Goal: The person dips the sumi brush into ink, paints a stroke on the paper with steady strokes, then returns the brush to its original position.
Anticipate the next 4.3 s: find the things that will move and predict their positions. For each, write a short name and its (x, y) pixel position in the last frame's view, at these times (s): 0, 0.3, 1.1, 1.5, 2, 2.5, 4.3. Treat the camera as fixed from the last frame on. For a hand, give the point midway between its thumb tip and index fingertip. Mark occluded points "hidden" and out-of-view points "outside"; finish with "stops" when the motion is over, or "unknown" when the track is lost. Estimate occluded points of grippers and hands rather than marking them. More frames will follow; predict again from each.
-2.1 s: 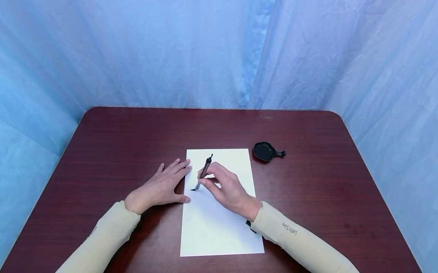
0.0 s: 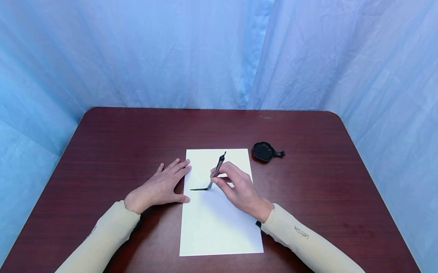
black sumi brush: (216, 173) (218, 173) (221, 173) (223, 173) (225, 172) (227, 172) (233, 172)
right hand: (216, 178) (218, 178) (222, 178) (222, 178) (224, 178) (227, 177) (232, 177)

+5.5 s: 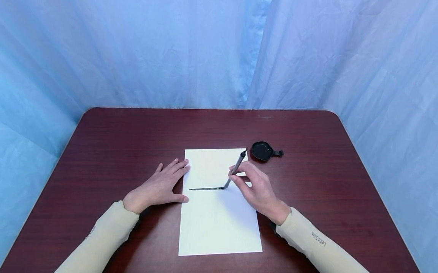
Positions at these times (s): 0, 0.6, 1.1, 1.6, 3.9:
black sumi brush: (234, 171) (236, 171) (238, 171) (239, 171) (245, 171)
right hand: (233, 175) (234, 175) (237, 175) (238, 175) (245, 173)

